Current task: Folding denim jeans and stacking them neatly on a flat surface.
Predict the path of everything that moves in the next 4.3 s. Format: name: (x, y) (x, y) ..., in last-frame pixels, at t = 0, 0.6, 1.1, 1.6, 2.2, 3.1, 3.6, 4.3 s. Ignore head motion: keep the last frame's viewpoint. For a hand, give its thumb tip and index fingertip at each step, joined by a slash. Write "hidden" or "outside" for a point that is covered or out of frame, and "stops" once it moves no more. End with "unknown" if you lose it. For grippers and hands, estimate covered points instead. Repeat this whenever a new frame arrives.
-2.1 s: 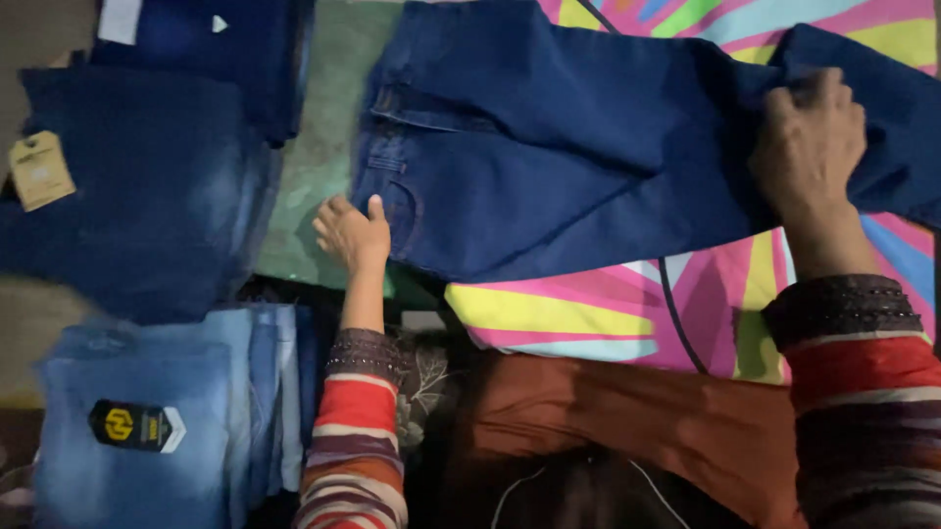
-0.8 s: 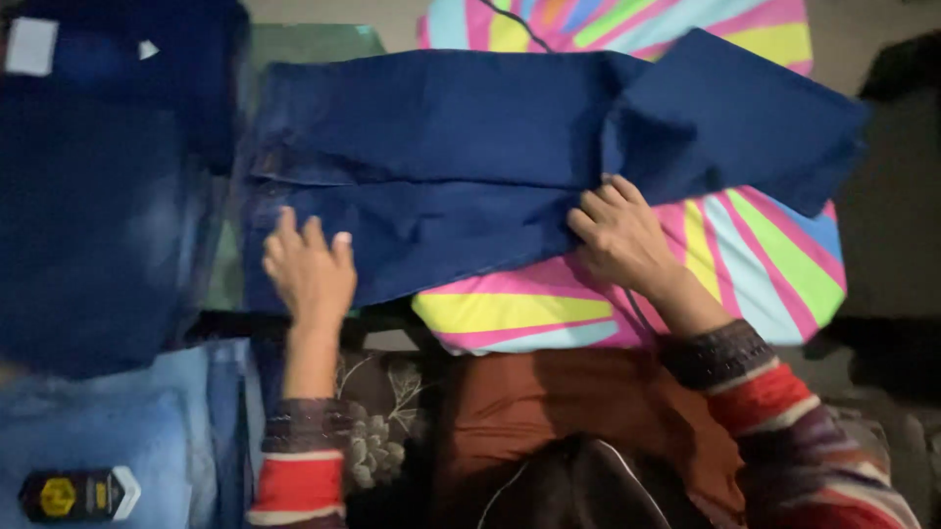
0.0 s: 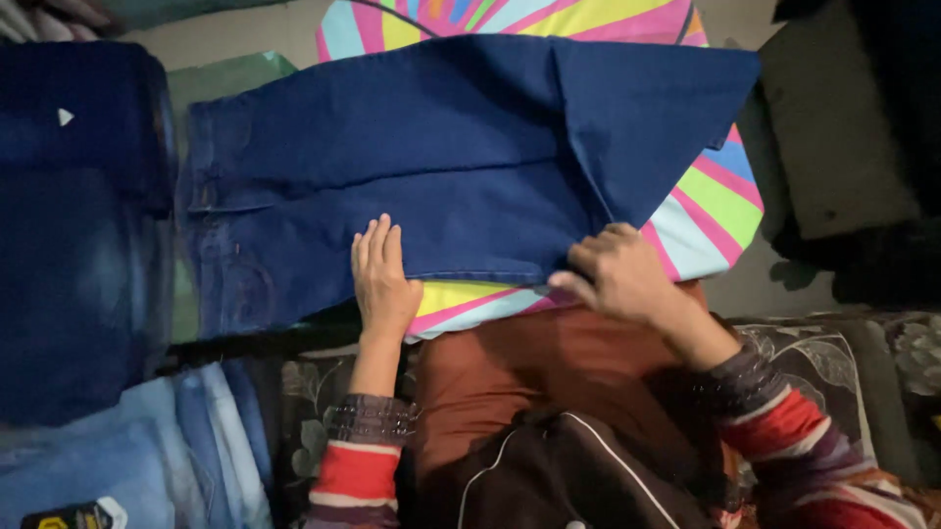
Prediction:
dark blue denim jeans: (463, 176) (476, 162) (481, 164) (457, 158) (478, 149) (463, 168) stops
left hand: (402, 263)/(398, 229) (406, 283)/(414, 253) (398, 269)/(396, 246) (417, 300)/(422, 254) (428, 299)/(432, 249) (320, 270)/(294, 247) (410, 226)/(388, 202) (428, 228)/(402, 194)
right hand: (553, 274)/(584, 265) (589, 74)/(590, 39) (583, 34)/(588, 38) (537, 136)/(526, 128) (765, 147)/(756, 141) (442, 240)/(444, 191) (433, 244)/(432, 194) (588, 176)/(613, 135)

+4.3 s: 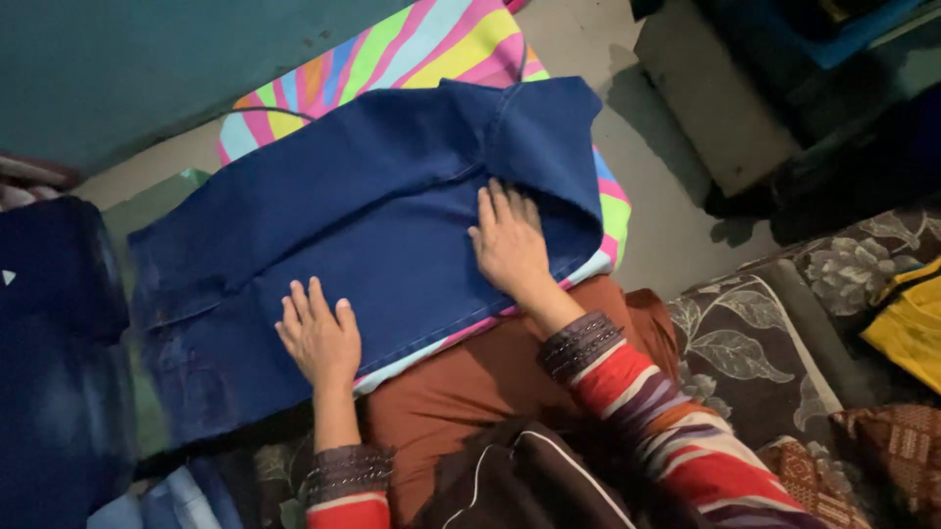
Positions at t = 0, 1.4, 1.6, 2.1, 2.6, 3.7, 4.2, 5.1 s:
left hand: (344, 307)/(312, 282) (349, 310)/(316, 288) (348, 311)/(317, 288) (347, 311)/(317, 291) (346, 316)/(315, 296) (348, 321)/(316, 299) (351, 323)/(320, 301) (362, 320)/(326, 299)
right hand: (471, 229)/(482, 188) (474, 240)/(481, 193) (473, 241)/(481, 194) (474, 243)/(479, 196) (471, 250)/(478, 207) (472, 259)/(479, 221) (475, 259)/(480, 222) (488, 259)/(491, 221)

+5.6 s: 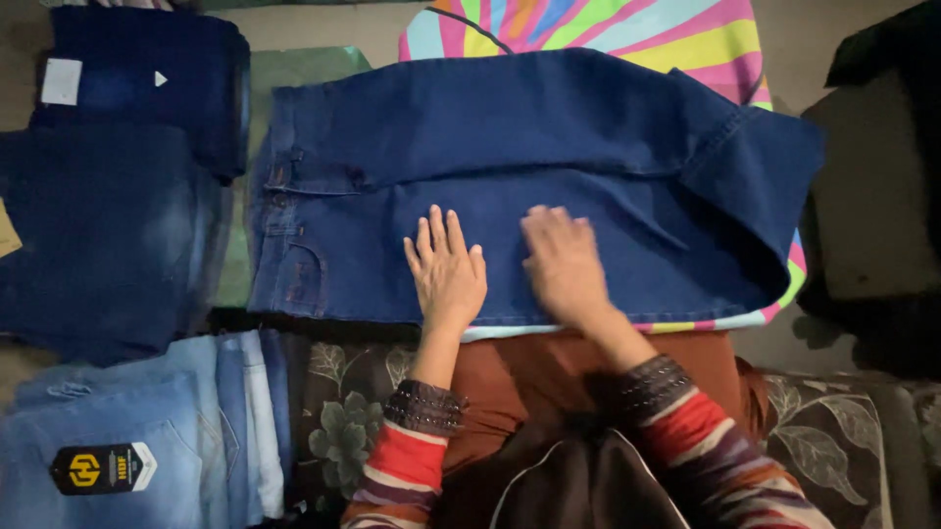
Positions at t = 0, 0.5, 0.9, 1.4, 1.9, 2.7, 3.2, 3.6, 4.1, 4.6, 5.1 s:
left hand: (477, 251)/(450, 214) (445, 163)/(433, 128) (369, 159)/(340, 140) (440, 203)/(415, 165) (488, 224)/(470, 188) (486, 221)/(468, 184) (486, 220)/(470, 183) (489, 216)/(472, 180) (488, 252)/(470, 212) stops
right hand: (535, 255)/(535, 212) (452, 179)/(445, 143) (562, 110)/(587, 69) (536, 223)/(554, 175) (623, 214)/(647, 178) (584, 235)/(593, 188) (587, 232)/(603, 185) (589, 228)/(611, 181) (593, 225)/(620, 187) (598, 221)/(623, 180) (692, 226)/(771, 181)

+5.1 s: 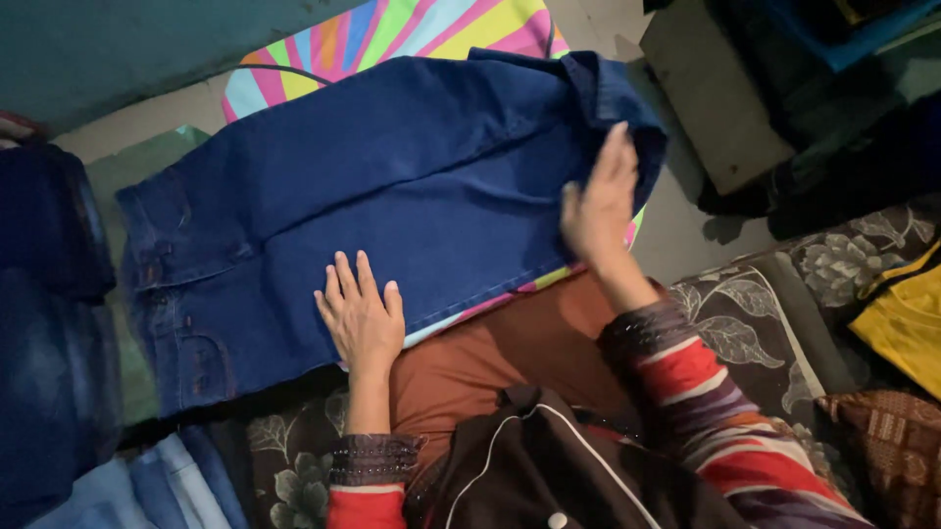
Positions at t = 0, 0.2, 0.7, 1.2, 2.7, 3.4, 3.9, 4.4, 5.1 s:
dark blue denim jeans: (382, 206) (380, 204) (377, 209) (404, 212) (389, 248) (401, 248) (393, 240) (389, 253) (394, 186)
left hand: (392, 287)/(359, 255) (391, 286)/(360, 255) (390, 289)/(359, 257) (447, 217)/(427, 186) (318, 310)/(316, 284) (351, 242)/(328, 210) (355, 296)/(333, 265) (291, 234)/(276, 196) (320, 96)/(263, 29)
right hand: (568, 193)/(610, 131) (525, 217)/(529, 175) (530, 170)/(538, 131) (575, 131)/(573, 75) (625, 200)/(608, 188) (465, 171)/(468, 129) (552, 169)/(588, 124) (518, 205)/(532, 173) (653, 10)/outside

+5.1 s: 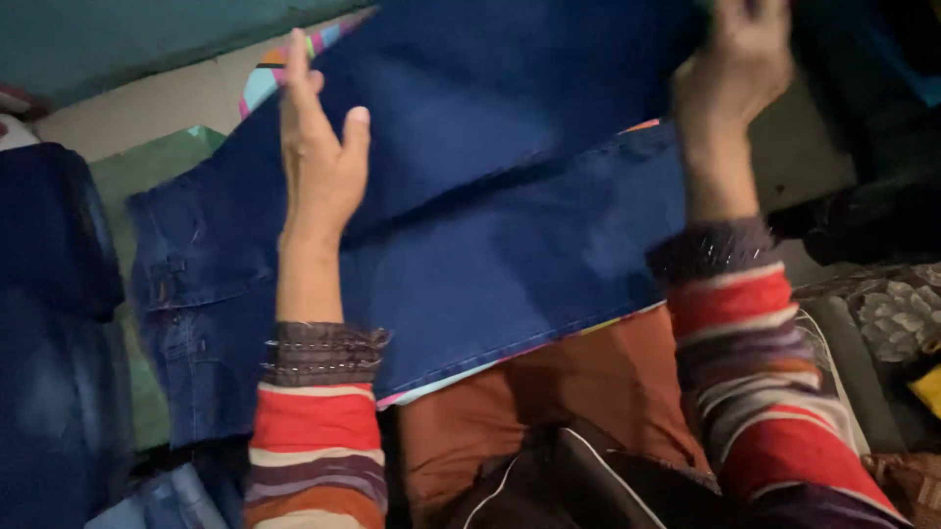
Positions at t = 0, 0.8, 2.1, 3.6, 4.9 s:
left hand: (356, 122)/(304, 53) (449, 247)/(430, 211) (528, 312)/(522, 281) (421, 261)/(418, 231) (438, 299)/(414, 262)
right hand: (717, 53)/(697, 11) (509, 180)/(535, 181) (562, 290)/(569, 242) (635, 286)/(615, 255) (576, 214)/(588, 173)

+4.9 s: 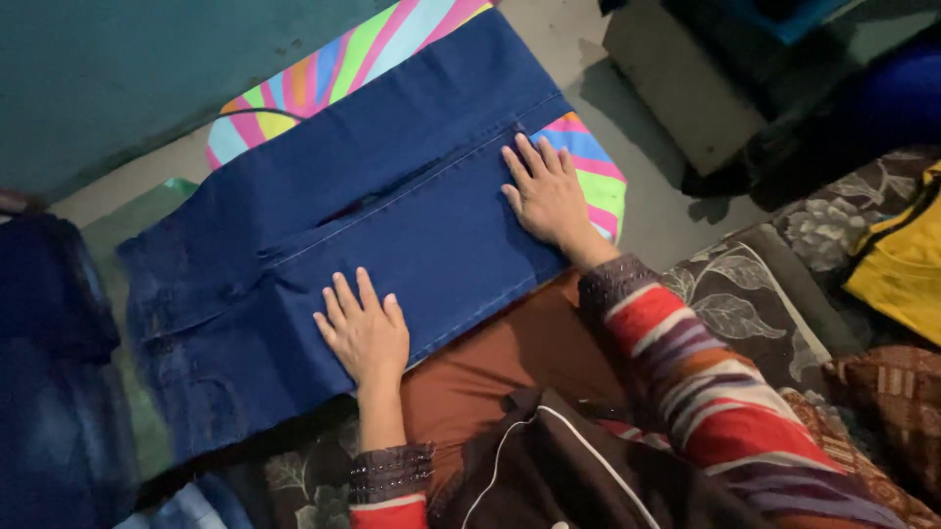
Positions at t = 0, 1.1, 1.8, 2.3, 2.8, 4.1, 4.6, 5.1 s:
dark blue denim jeans: (360, 228) (365, 226) (358, 228) (360, 228) (364, 217) (381, 228) (358, 268) (359, 265)
left hand: (391, 300)/(360, 271) (353, 323)/(331, 305) (426, 341)/(399, 312) (403, 319)/(394, 324) (391, 245)/(347, 217) (199, 195)/(195, 186) (262, 403)/(250, 384) (284, 418)/(267, 395)
right hand: (502, 190)/(503, 150) (660, 51)/outside (471, 221)/(459, 181) (480, 306)/(448, 259) (419, 237)/(401, 183) (431, 81)/(425, 72) (563, 189)/(548, 188) (548, 214)/(519, 198)

